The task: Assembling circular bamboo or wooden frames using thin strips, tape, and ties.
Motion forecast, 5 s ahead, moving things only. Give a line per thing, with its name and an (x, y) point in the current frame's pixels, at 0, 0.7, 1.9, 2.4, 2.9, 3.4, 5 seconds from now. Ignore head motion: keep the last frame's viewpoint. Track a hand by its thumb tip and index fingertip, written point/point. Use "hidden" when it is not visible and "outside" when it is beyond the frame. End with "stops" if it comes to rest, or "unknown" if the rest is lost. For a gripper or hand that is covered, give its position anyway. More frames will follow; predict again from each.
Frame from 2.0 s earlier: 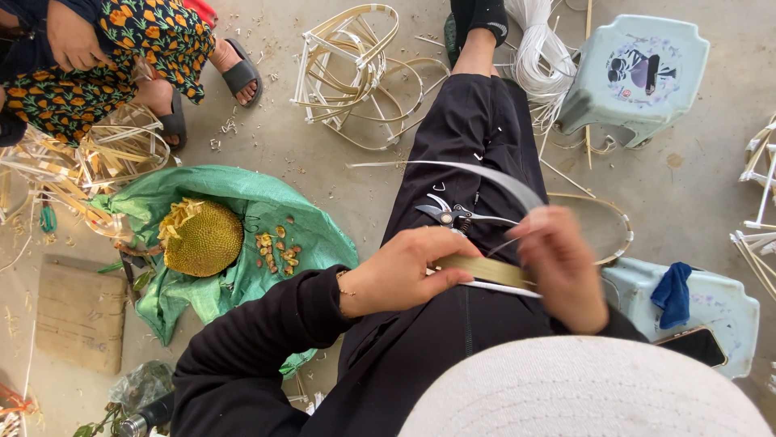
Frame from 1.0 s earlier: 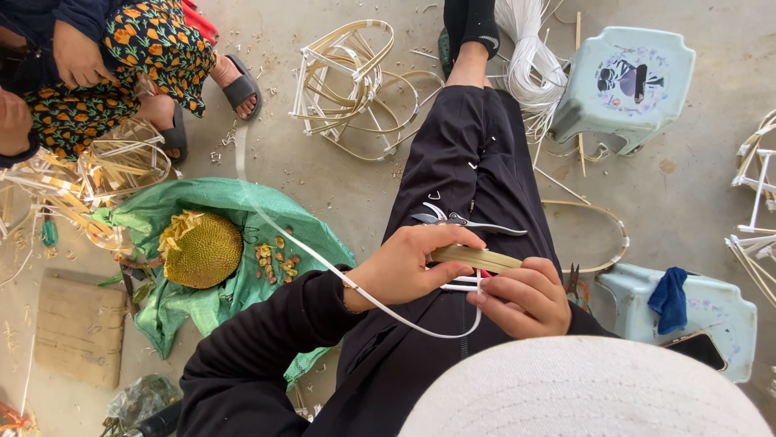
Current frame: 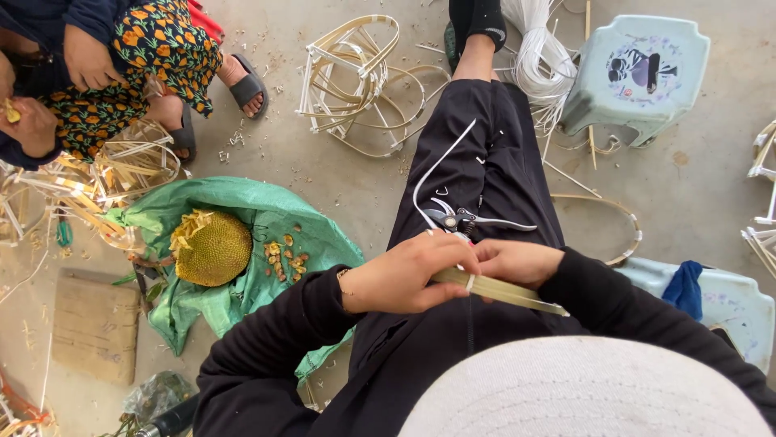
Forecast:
curved bamboo frame with white crossbars: (500, 290) (491, 258) (487, 262) (493, 280) (499, 269) (463, 263) (481, 164)
white binding strip: (430, 174) (419, 350) (454, 286) (507, 257) (485, 176) (520, 291) hidden
left hand: (464, 289)/(474, 268) (471, 260)/(476, 242) (462, 267)/(472, 251) (468, 290)/(476, 266) (456, 265)/(466, 244) (468, 276)/(475, 253) (452, 229)/(460, 222)
right hand: (466, 273)/(459, 278) (462, 315)/(476, 300) (485, 294)/(475, 288) (486, 238)/(485, 243) (526, 202)/(530, 204) (485, 276)/(491, 269) unknown

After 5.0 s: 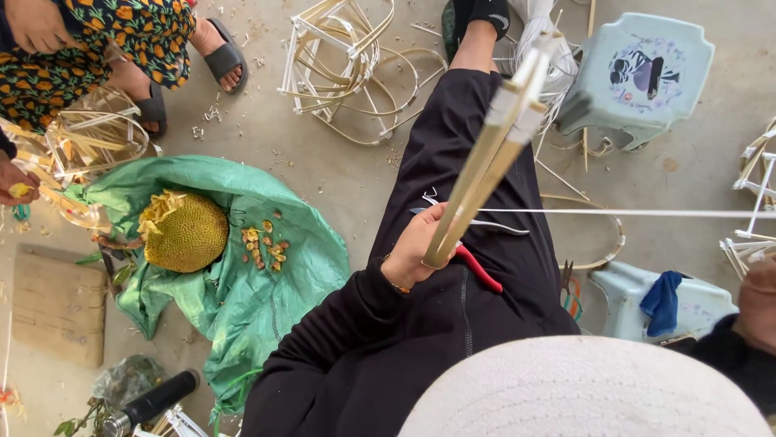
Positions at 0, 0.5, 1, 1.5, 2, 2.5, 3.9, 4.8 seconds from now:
curved bamboo frame with white crossbars: (491, 152) (514, 182) (518, 182) (532, 188) (534, 189) (542, 190) (548, 197) (587, 197)
white binding strip: hidden (597, 186) (600, 190) (599, 213) (593, 226) (575, 241) (534, 214) (545, 254)
left hand: (456, 218)/(464, 211) (443, 208)/(476, 223) (451, 211)/(487, 223) (457, 213)/(490, 230) (464, 219)/(480, 233) (466, 216)/(477, 232) (460, 210)/(471, 226) (456, 189)/(472, 198)

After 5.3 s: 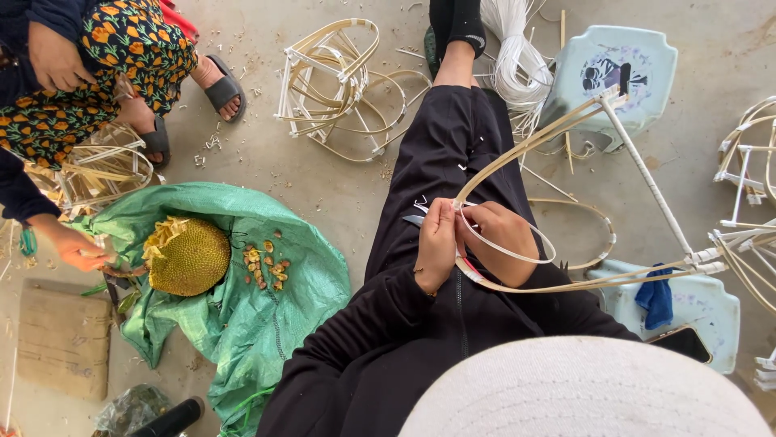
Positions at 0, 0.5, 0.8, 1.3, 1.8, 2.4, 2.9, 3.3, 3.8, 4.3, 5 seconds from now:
curved bamboo frame with white crossbars: (576, 200) (584, 220) (560, 206) (522, 188) (478, 163) (438, 166) (452, 174) (486, 178) (488, 165) (516, 178) (528, 189)
white binding strip: (527, 257) (535, 267) (495, 249) (496, 224) (542, 200) (459, 171) (457, 147) (430, 146) (429, 139) (436, 148) (498, 200)
green-handled scissors: hidden hidden hidden hidden hidden (570, 304) (553, 287) (577, 305) (525, 270) hidden hidden
left hand: (445, 203)/(462, 214) (452, 206)/(468, 216) (455, 211)/(467, 223) (458, 216)/(474, 224) (460, 212)/(471, 211) (457, 212)/(466, 218) (458, 209)/(469, 211) (465, 209)/(476, 210) (464, 204)/(479, 203) (451, 214)/(473, 215) (459, 216)/(471, 218)
right hand: (457, 219)/(460, 215) (467, 228)/(470, 222) (473, 231)/(481, 214) (506, 203)/(499, 199) (488, 223)/(491, 248) (568, 261)/(558, 262) (539, 303)/(562, 283) (551, 291)/(572, 279) (501, 271)/(516, 264) (544, 271)/(563, 255) (515, 222)/(503, 216)

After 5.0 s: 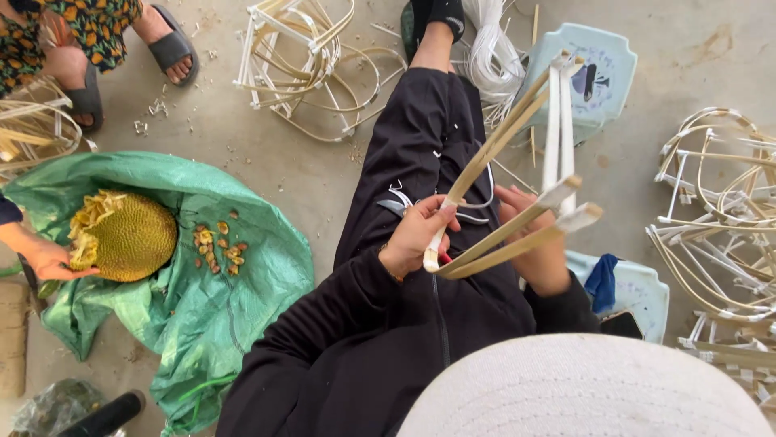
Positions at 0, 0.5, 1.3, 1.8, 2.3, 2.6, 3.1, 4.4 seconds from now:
curved bamboo frame with white crossbars: (519, 182) (467, 167) (493, 181) (497, 186) (503, 188) (501, 196) (442, 178) (453, 153)
white binding strip: (489, 192) (594, 208) (532, 181) (474, 162) (470, 161) (455, 189) (529, 218) (541, 185)
left hand: (449, 206)/(459, 209) (439, 208)/(452, 217) (452, 211)/(467, 223) (452, 208)/(469, 223) (454, 210)/(471, 227) (454, 214)/(471, 227) (445, 213)/(458, 224) (441, 197)/(456, 203)
right hand: (505, 215)/(493, 208) (738, 221)/(719, 245) (505, 198)/(517, 188) (495, 208)/(507, 194) (493, 213)/(500, 200) (481, 229)/(475, 216) (477, 218)/(470, 219) (491, 207)/(473, 212)

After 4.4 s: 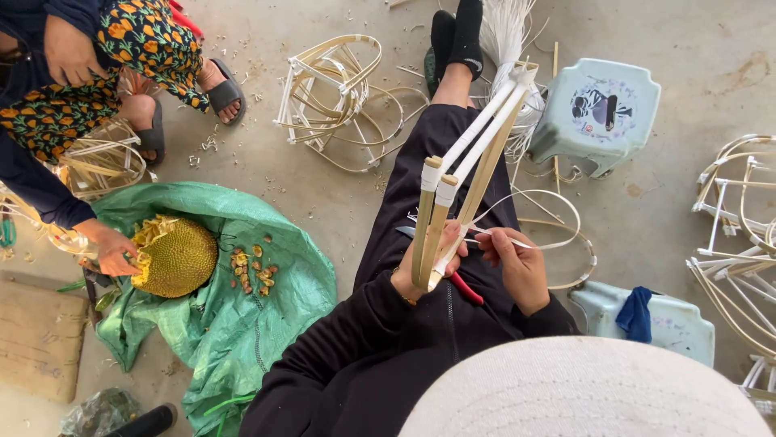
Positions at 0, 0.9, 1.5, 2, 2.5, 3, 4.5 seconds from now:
curved bamboo frame with white crossbars: (461, 182) (411, 133) (353, 114) (383, 88) (408, 145) (435, 146) (525, 175)
white binding strip: (546, 212) (455, 267) (471, 246) (483, 197) (505, 228) (527, 230) hidden
green-handled scissors: hidden hidden hidden (566, 318) (542, 315) (543, 323) hidden
left hand: (450, 223)/(464, 229) (424, 187)/(439, 189) (416, 164)/(422, 165) (438, 150)/(444, 156) (471, 200)/(480, 201) (501, 202)/(505, 207) (440, 193)/(439, 176)
right hand: (498, 233)/(481, 238) (463, 329)/(463, 328) (499, 319)/(501, 322) (622, 309)/(619, 304) (532, 334)/(550, 321) (521, 314)/(537, 284) (526, 262)/(529, 215)

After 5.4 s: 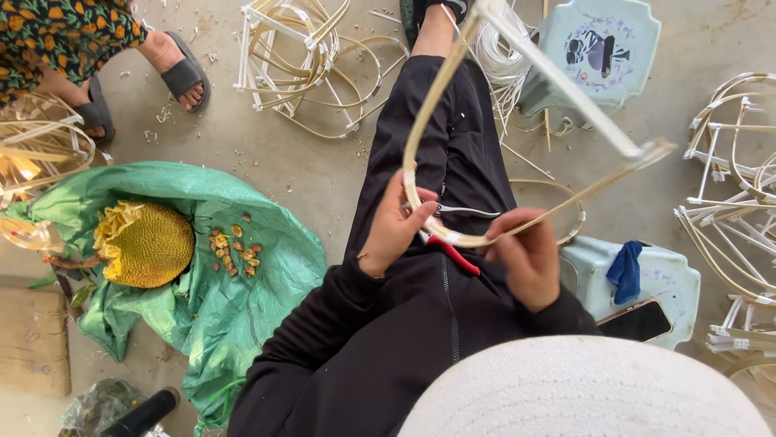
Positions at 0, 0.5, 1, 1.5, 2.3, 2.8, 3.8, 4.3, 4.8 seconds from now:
curved bamboo frame with white crossbars: (515, 146) (464, 145) (531, 186) (539, 181) (506, 150) (519, 161) (495, 158) (481, 155) (448, 213)
blue cloth: (626, 271) (624, 247) (555, 241) hidden hidden (492, 168) (514, 141) (527, 126) (493, 195)
left hand: (427, 203)/(418, 172) (445, 219)/(457, 199) (450, 222)/(467, 206) (450, 229)/(468, 202) (453, 222)/(467, 196) (452, 227)/(467, 201) (443, 221)/(451, 219) (435, 226)/(450, 207) (457, 198)/(472, 188)
right hand: (511, 236)/(514, 212) (618, 241)/(644, 234) (556, 217)/(555, 200) (480, 201)/(473, 180) (475, 172)/(487, 167) (477, 173)/(503, 156) (488, 154)/(516, 131) (485, 144)/(502, 127) (478, 170)/(480, 158)

